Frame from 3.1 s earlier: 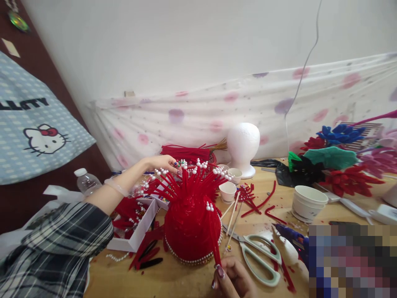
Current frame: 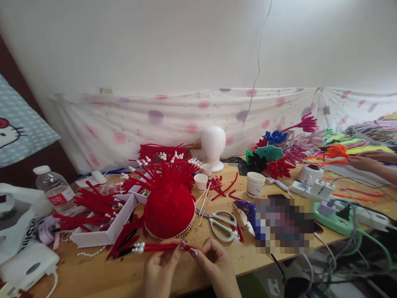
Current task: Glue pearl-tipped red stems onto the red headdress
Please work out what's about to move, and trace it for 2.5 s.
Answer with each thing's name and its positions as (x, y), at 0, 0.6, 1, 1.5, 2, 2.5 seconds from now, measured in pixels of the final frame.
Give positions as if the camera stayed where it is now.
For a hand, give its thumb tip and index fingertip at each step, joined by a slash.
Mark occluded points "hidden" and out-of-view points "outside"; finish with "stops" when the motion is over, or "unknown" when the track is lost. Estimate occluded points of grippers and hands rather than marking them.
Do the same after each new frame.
bunch of pearl-tipped red stems: (161, 247) (163, 238) stops
left hand: (185, 244)/(181, 243) (183, 236)/(181, 238) (178, 236)/(175, 236) (181, 241)/(179, 238) stops
right hand: (193, 247)/(200, 257) (191, 238)/(192, 246) (207, 232)/(204, 217) (192, 246)/(191, 249) (189, 249)/(187, 253) (188, 250)/(187, 255)

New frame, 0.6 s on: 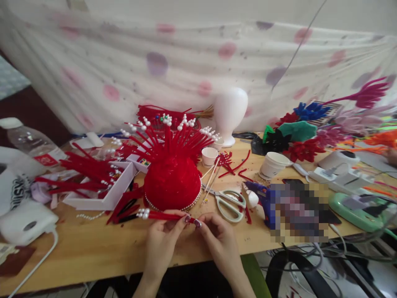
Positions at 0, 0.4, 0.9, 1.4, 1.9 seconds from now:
right hand: (198, 220)/(197, 226) (215, 215)/(212, 198) (197, 229)/(196, 230) (193, 231)/(191, 232) (193, 232)/(190, 235)

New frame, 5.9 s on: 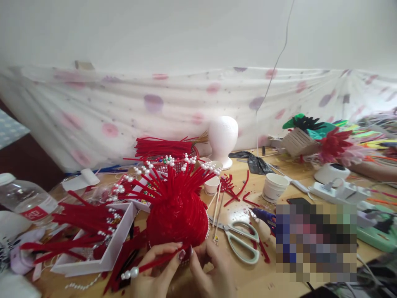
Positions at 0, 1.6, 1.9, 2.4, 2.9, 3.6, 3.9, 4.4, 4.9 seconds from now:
bunch of pearl-tipped red stems: (155, 262) (135, 198) (141, 195) (143, 195) (144, 197) (143, 197) (133, 201) (119, 205) (122, 283)
left hand: (182, 247)/(175, 252) (150, 202)/(150, 195) (151, 200)/(151, 190) (152, 201)/(153, 195) (152, 201)/(154, 195) (152, 202)/(155, 194) (146, 202)/(148, 199) (139, 206)/(138, 207) (156, 254)/(160, 251)
right hand: (191, 248)/(192, 264) (175, 237)/(166, 237) (159, 222)/(152, 213) (161, 220)/(157, 213) (161, 221)/(158, 211) (160, 220)/(155, 214) (180, 233)/(169, 231) (177, 245)/(173, 240) (170, 266)/(164, 273)

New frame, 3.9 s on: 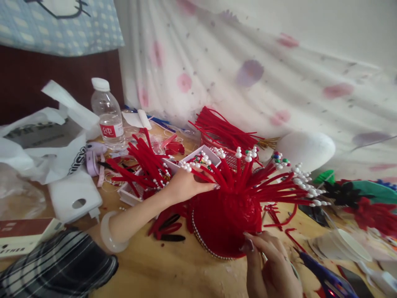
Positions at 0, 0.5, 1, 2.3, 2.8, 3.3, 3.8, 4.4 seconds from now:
bunch of pearl-tipped red stems: (200, 175) (195, 174) (202, 267) (233, 288) (233, 278) outside outside outside
blue hot glue gun: (327, 276) (327, 276) (327, 276) (327, 276) (329, 288) outside outside outside
left hand: (215, 185)/(218, 182) (214, 188)/(213, 188) (239, 260)/(244, 260) (256, 287)/(257, 288) (259, 280)/(253, 277) outside outside outside
right hand: (248, 242)/(246, 237) (254, 259)/(252, 252) (249, 281)/(236, 281) unknown

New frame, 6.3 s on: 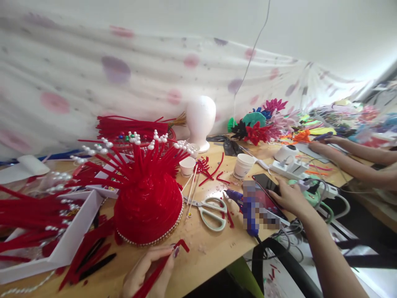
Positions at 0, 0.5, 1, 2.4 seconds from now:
right hand: (268, 187)/(272, 177) (265, 186)/(271, 183) (265, 186)/(270, 189) (265, 186)/(272, 193)

